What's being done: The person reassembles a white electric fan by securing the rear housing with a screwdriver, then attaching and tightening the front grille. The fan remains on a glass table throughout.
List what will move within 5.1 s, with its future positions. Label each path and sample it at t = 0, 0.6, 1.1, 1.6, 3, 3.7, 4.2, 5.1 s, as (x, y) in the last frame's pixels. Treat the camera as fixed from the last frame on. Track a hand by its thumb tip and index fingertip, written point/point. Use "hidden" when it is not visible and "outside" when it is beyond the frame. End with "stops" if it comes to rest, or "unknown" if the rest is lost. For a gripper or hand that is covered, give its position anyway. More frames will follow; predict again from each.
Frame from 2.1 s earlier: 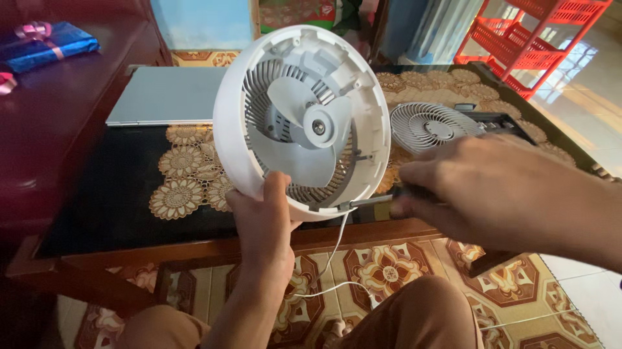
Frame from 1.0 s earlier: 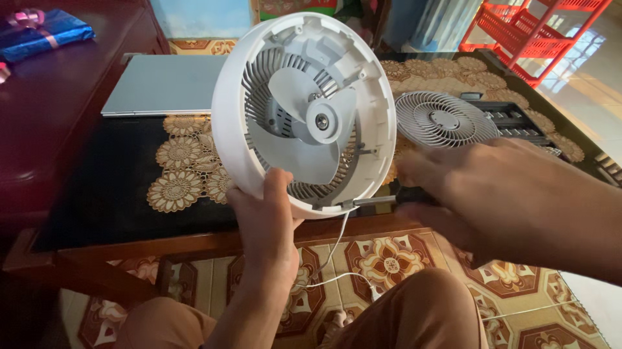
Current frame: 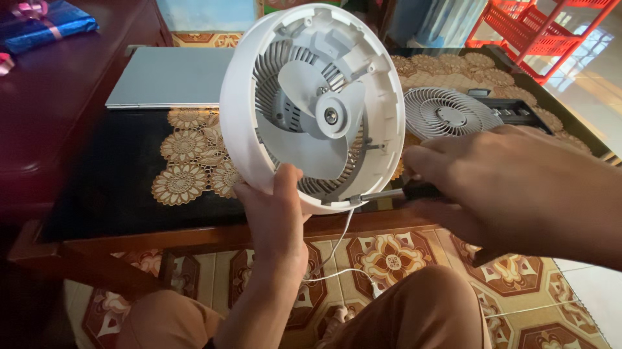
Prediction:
white electric fan: (312, 110) (316, 117) (303, 88) (310, 64) (333, 47) (340, 57) (339, 62) (346, 68)
black-handled screwdriver: (406, 192) (372, 203) (328, 180) (308, 123) hidden (305, 130) (315, 131) (300, 139)
left hand: (297, 172)/(267, 165) (276, 153)/(266, 153) (233, 78)/(221, 104) (244, 3)/(245, 58) outside outside/(269, 4) outside/(262, 7) outside/(269, 12)
right hand: (419, 213)/(426, 178) (394, 219)/(421, 202) (351, 189)/(345, 173) (320, 132)/(327, 117) (295, 114)/(306, 122) (306, 136)/(330, 148) (328, 143)/(336, 147) (321, 155)/(320, 144)

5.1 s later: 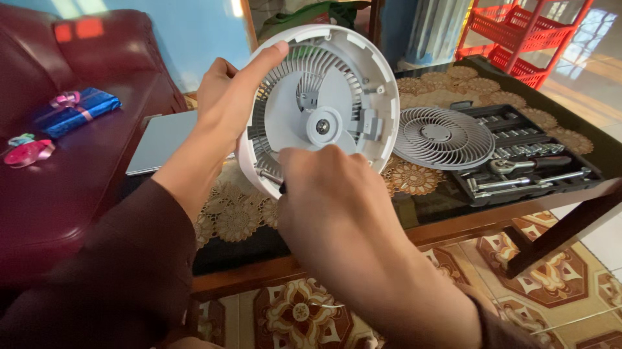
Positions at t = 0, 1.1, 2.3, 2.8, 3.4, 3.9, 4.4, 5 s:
white electric fan: (319, 114) (316, 119) (319, 117) (307, 101) (301, 99) (286, 95) (299, 102) (303, 101)
black-handled screwdriver: (281, 185) (293, 190) (303, 187) (401, 88) (394, 53) (384, 71) (389, 119) (402, 102)
left hand: (276, 51)/(248, 82) (274, 56)/(243, 86) (274, 58)/(242, 88) (261, 27)/(250, 54) (232, 66)/(227, 81) (221, 85)/(228, 86) (238, 63)/(250, 53) (259, 70)/(240, 45)
right hand: (301, 196)/(300, 186) (290, 176)/(288, 182) (302, 198)/(316, 204) (368, 96)/(380, 108) (366, 74)/(376, 69) (356, 92)/(363, 90) (360, 129)/(355, 133) (373, 113)/(383, 126)

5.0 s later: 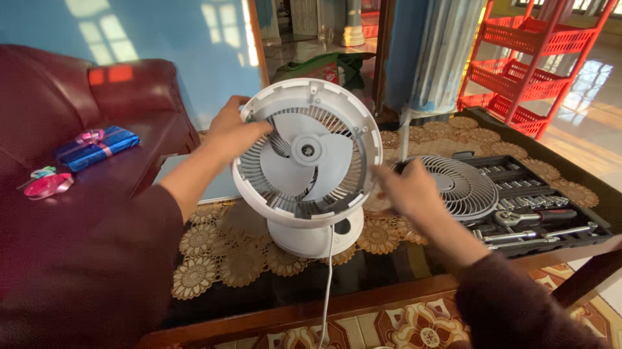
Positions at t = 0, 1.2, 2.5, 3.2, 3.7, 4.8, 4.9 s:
white electric fan: (308, 159) (293, 157) (293, 163) (304, 167) (301, 180) stops
round grey fan grille: (453, 187) (453, 187) (453, 187) (453, 187) (453, 187) (486, 54) (460, 26)
black-handled screwdriver: (403, 161) (323, 66) (399, 108) (398, 136) (469, 179) (589, 52) (592, 39)
left hand: (268, 129)/(252, 107) (241, 136)/(238, 113) (240, 140)/(221, 132) (236, 160)/(228, 155) (302, 179)/(286, 148) (336, 182)/(322, 156) (323, 164)/(303, 145)
right hand: (376, 171)/(386, 183) (333, 75)/(329, 52) (365, 139)/(389, 142) (372, 162)/(381, 163) (440, 202)/(465, 195) (544, 60)/(549, 64) (535, 41)/(551, 52)

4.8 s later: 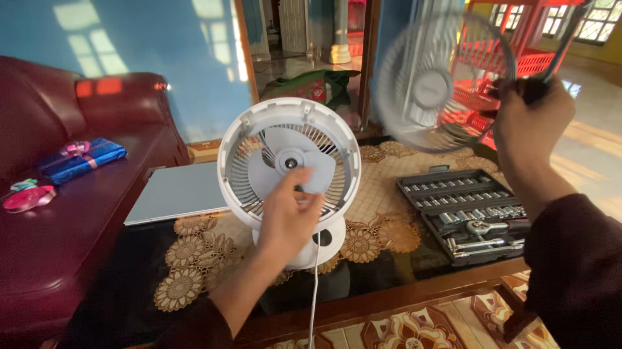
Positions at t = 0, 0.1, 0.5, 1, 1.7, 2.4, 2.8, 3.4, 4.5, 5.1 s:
round grey fan grille: (445, 83) (421, 63) (323, 129) (290, 156) (288, 155) (286, 124) (287, 139) (284, 163) (288, 162) (289, 162)
black-handled screwdriver: (544, 78) (545, 67) (434, 115) (391, 142) (392, 126) (398, 96) (390, 115) (376, 139) (386, 141) (393, 141)
left hand: (322, 193)/(309, 169) (309, 176)/(291, 158) (247, 152)/(232, 141) (241, 189)/(227, 177) (230, 186)/(225, 191) (210, 130)/(216, 136) (240, 179)/(222, 163) (238, 202)/(217, 169) (230, 161)/(221, 147) (225, 160)/(217, 147)
right hand: (507, 84)/(512, 88) (498, 67)/(512, 77) (396, 124)/(399, 132) (355, 151)/(371, 155) (360, 134)/(374, 139) (362, 95)/(358, 105) (351, 132)/(371, 133) (345, 157)/(362, 147) (354, 149)/(365, 144) (359, 145)/(372, 147)

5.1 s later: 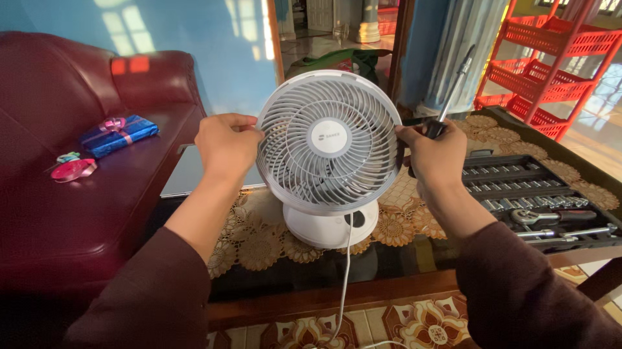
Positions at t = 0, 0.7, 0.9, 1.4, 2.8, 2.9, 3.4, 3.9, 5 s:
white electric fan: (329, 163) (325, 163) (324, 161) (324, 159) (325, 162) (325, 162) (326, 161) (318, 157) (319, 139)
round grey fan grille: (329, 140) (326, 137) (326, 137) (326, 138) (327, 140) (327, 140) (325, 138) (316, 110) (312, 101)
black-handled screwdriver: (438, 122) (427, 116) (422, 119) (415, 139) (414, 152) (415, 152) (412, 154) (405, 129) (389, 91)
left hand: (260, 137)/(252, 123) (257, 131)/(252, 123) (256, 127)/(249, 126) (269, 127)/(253, 131) (309, 188)/(264, 173) (307, 186)/(266, 170) (296, 174)/(269, 174) (285, 129)/(273, 155) (282, 107)/(281, 120)
right hand: (399, 125)/(415, 128) (393, 122)/(405, 118) (391, 123)/(404, 117) (386, 130)/(397, 151) (388, 144)/(385, 156) (385, 144)/(383, 155) (378, 154)/(381, 163) (380, 118)/(381, 132) (358, 95)/(363, 123)

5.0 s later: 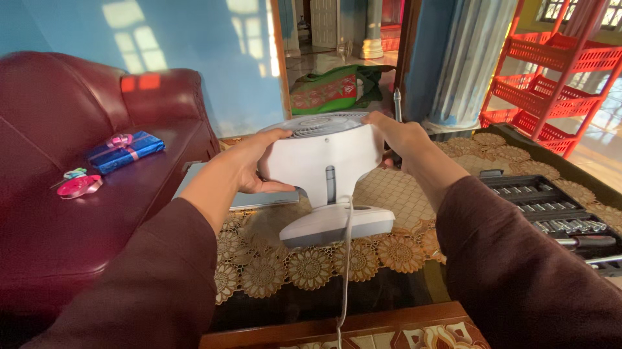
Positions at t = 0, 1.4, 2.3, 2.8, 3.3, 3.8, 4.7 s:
left hand: (288, 131)/(286, 142) (281, 136)/(272, 153) (293, 138)/(284, 155) (296, 139)/(282, 161) (281, 139)/(261, 166) (278, 132)/(265, 155) (271, 130)/(274, 142)
right hand: (366, 119)/(371, 146) (360, 118)/(366, 138) (371, 117)/(377, 142) (371, 119)/(375, 140) (357, 119)/(362, 137) (358, 111)/(358, 134) (365, 103)/(366, 133)

